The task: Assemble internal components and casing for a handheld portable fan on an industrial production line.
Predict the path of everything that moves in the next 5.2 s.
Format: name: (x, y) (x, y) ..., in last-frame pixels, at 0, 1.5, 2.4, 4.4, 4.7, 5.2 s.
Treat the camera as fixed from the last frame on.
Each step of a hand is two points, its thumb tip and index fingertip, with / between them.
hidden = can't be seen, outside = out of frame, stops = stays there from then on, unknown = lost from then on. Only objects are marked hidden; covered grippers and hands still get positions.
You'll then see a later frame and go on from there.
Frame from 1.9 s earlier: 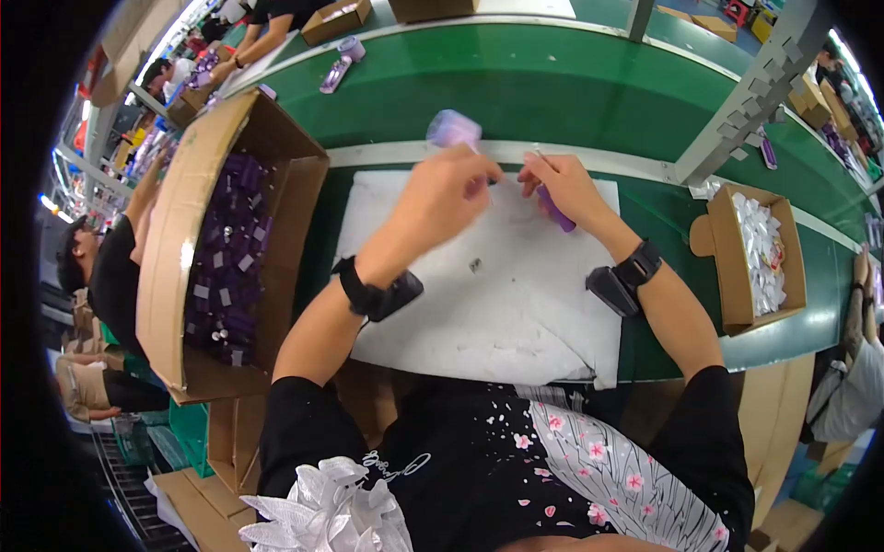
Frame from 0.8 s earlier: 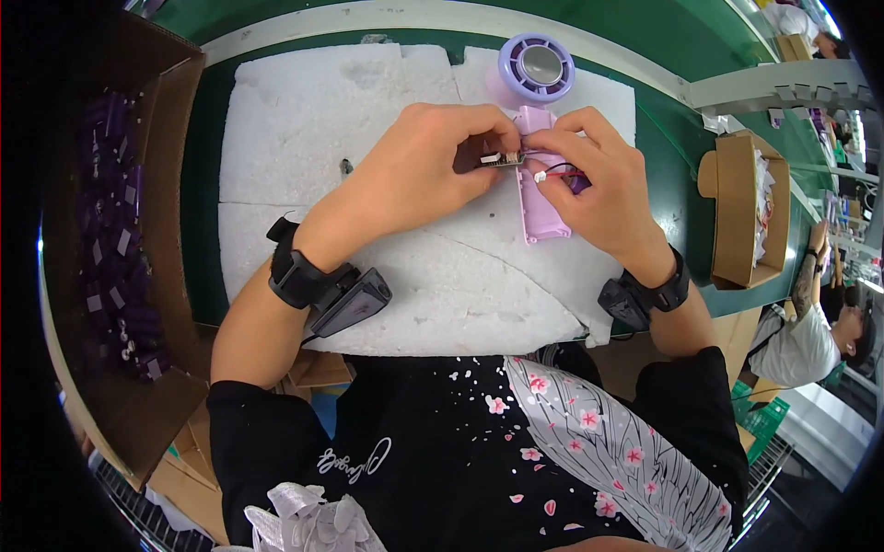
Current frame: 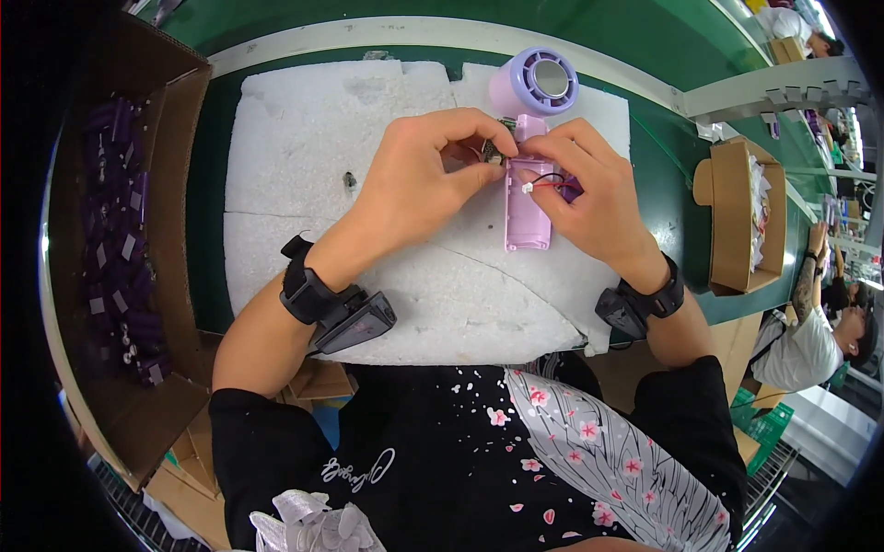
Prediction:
lilac handheld fan with open casing: (530, 144) (530, 161) (524, 163) (534, 170) (532, 168) (540, 162)
small circuit board: (493, 152) (486, 157) (484, 165) (508, 167) (505, 166) (516, 157)
left hand: (490, 173)/(505, 150) (522, 165)/(516, 167) (507, 181)/(508, 178) (508, 193)/(514, 159) (507, 194)/(513, 159) (504, 182)/(517, 146)
right hand: (539, 183)/(529, 154) (541, 173)/(543, 161) (535, 181)/(530, 171) (537, 190)/(537, 177) stops

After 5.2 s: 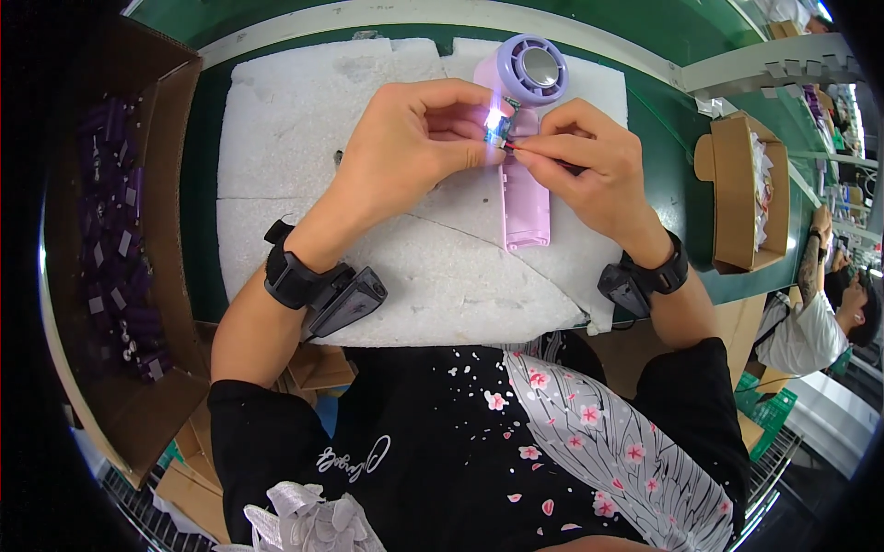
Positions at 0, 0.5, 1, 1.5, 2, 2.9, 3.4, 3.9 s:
lilac handheld fan with open casing: (525, 132) (517, 132) (516, 129) (516, 132) (521, 131) (505, 148) stops
purple battery pack: (573, 166) (564, 160) (564, 153) (561, 148) (565, 147) (557, 176) stops
small circuit board: (497, 127) (507, 130) (515, 131) (519, 131) (523, 131) (505, 164) (504, 161) (499, 158)
left hand: (485, 155)/(499, 115) (476, 157)/(505, 113) (486, 147)/(506, 115) (482, 148)/(500, 121) (483, 148)/(500, 125) (480, 185)/(512, 132) (474, 185)/(510, 130) (481, 180)/(505, 134)
right hand: (527, 159)/(522, 145) (523, 154)/(527, 119) (519, 148)/(532, 116) (519, 146)/(528, 109) (523, 145)/(528, 110) (531, 172)/(523, 155) (525, 167)/(521, 142) (520, 165)/(521, 146)

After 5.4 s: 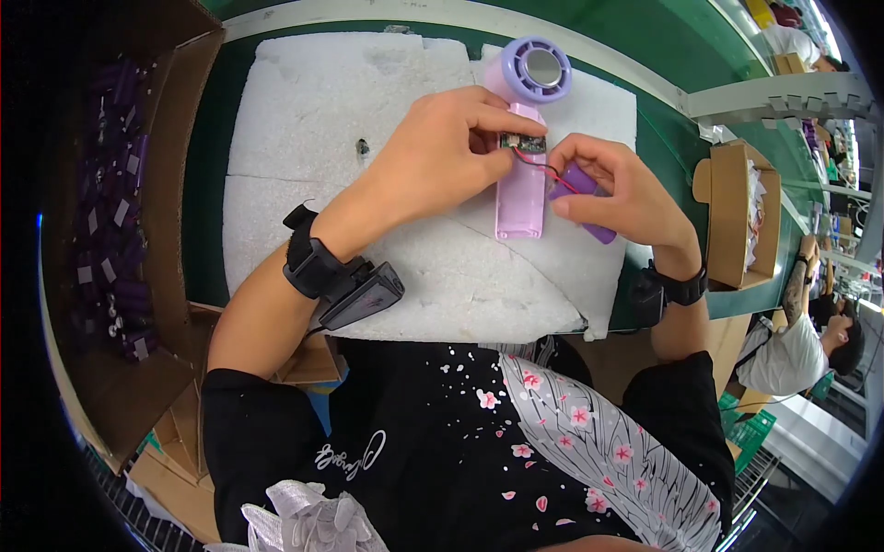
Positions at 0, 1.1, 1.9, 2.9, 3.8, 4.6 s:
lilac handheld fan with open casing: (524, 130) (531, 128) (534, 131) (538, 132) (562, 133) (670, 22)
purple battery pack: (583, 201) (616, 179) (543, 210) (540, 200) (566, 215) (661, 45)
small circuit board: (522, 142) (540, 145) (551, 148) (554, 151) (580, 151) hidden
left hand: (495, 156)/(534, 132) (532, 157)/(545, 133) (522, 155)/(555, 131) (534, 159)/(561, 138) (579, 189)/(606, 133) (556, 153)/(588, 80)
right hand: (557, 220)/(549, 166) (686, 225)/(583, 133) (550, 251)/(555, 179) (542, 244)/(559, 194) (594, 172)/(598, 157) (661, 69)/(692, 19)

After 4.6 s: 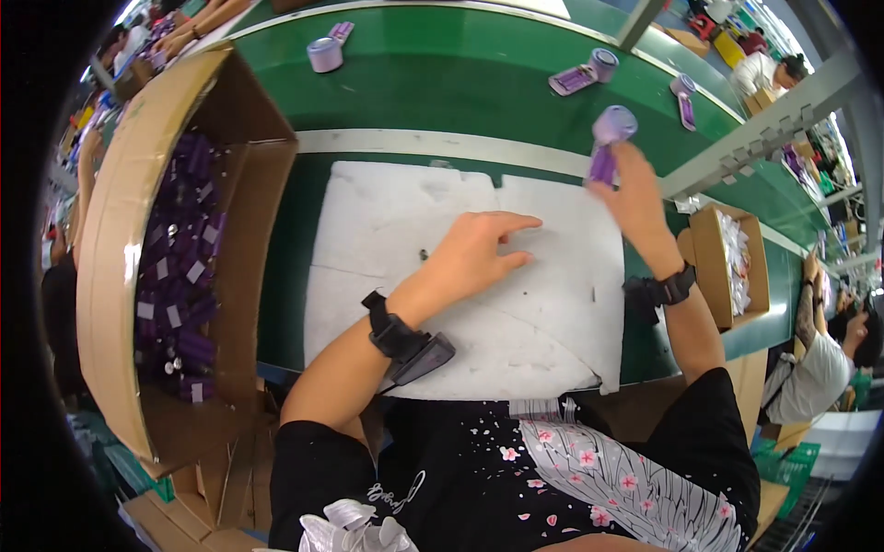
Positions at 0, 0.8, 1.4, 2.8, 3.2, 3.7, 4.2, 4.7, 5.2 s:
lilac handheld fan with open casing: (609, 144) (731, 131) stops
purple battery pack: (602, 166) (719, 141) (719, 141) (719, 141) (719, 141) (719, 141) (719, 141) (719, 141) hidden
purple battery pack: hidden hidden (142, 263) (534, 182) (533, 197) (537, 202) (539, 199) (535, 198) (538, 191)
left hand: (521, 259)/(533, 221) (191, 201)/(162, 185) (150, 235)/(141, 231) (551, 187)/(546, 160) (550, 201)/(550, 176) (553, 209)/(554, 186) (556, 207)/(558, 186) (543, 201)/(547, 179) (539, 195)/(544, 175)
right hand: (586, 195)/(601, 154) (530, 236)/(527, 230) (536, 271)/(532, 263) (540, 206)/(534, 213) (539, 221)/(534, 231) (541, 227)/(540, 242) (546, 228)/(539, 246) (537, 223)/(543, 244) (539, 216)/(537, 239)

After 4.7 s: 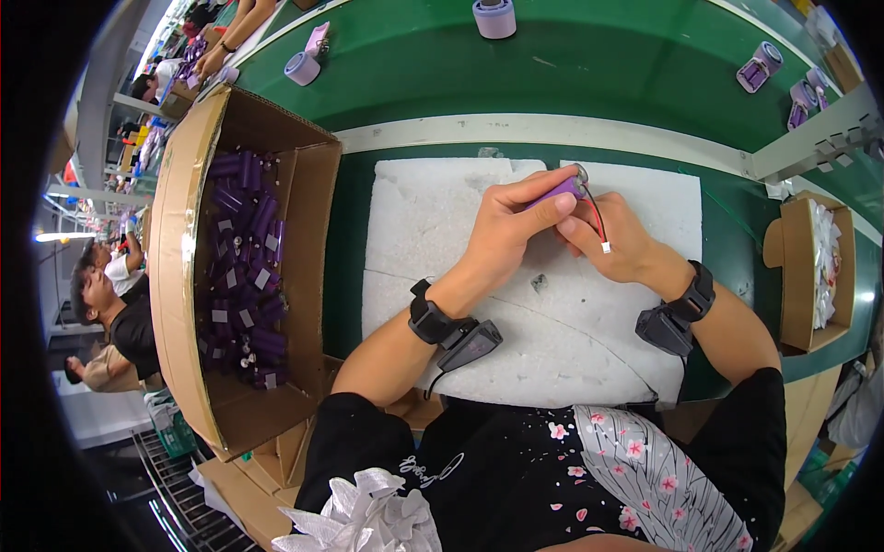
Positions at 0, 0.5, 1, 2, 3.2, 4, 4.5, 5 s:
purple battery pack: (558, 193) (560, 186) (556, 186) (561, 190) (522, 189) (526, 190) stops
left hand: (563, 199)/(574, 170) (557, 193)/(570, 166) (556, 192)/(569, 167) (565, 194)/(569, 160) (494, 155)/(534, 147) (494, 151)/(537, 147) stops
right hand: (557, 223)/(571, 240) (559, 215)/(566, 234) (559, 214)/(559, 232) (574, 221)/(581, 229) (568, 216)/(575, 231) stops

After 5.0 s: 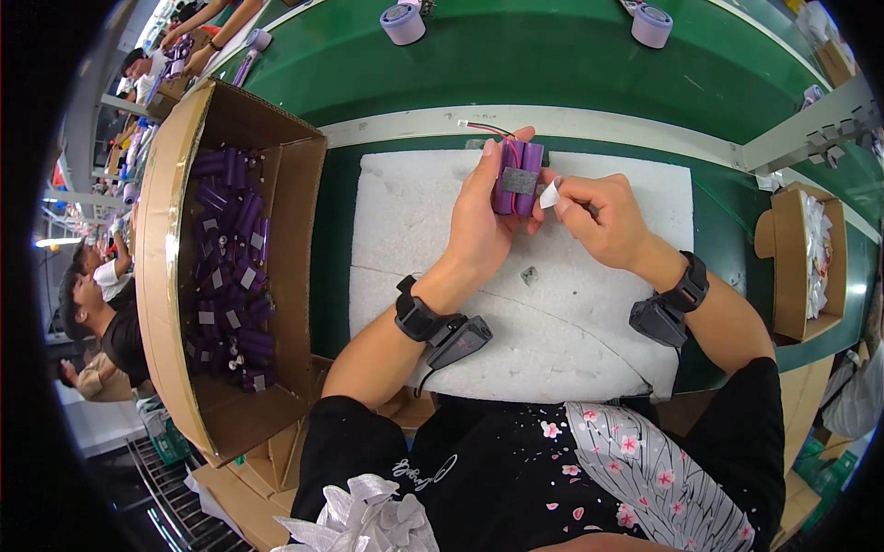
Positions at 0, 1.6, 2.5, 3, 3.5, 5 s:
purple battery pack: (518, 179) (517, 180) (522, 171) (504, 152) (507, 172) (436, 178)
white adhesive backing paper: (548, 196) (548, 198) (554, 189) (723, 126) hidden hidden
lilac handheld fan with open casing: (403, 18) (403, 18) (403, 18) (403, 18) (403, 18) (546, 17)
left hand: (485, 139)/(531, 132) (484, 139)/(530, 134) (492, 129)/(537, 127) (474, 121)/(515, 111) (480, 138)/(520, 129) (416, 174)/(428, 144)
right hand: (563, 203)/(559, 214) (562, 203)/(556, 214) (568, 195)/(559, 205) (732, 147)/(730, 158) (779, 411)/(737, 364) (515, 50)/(529, 21)

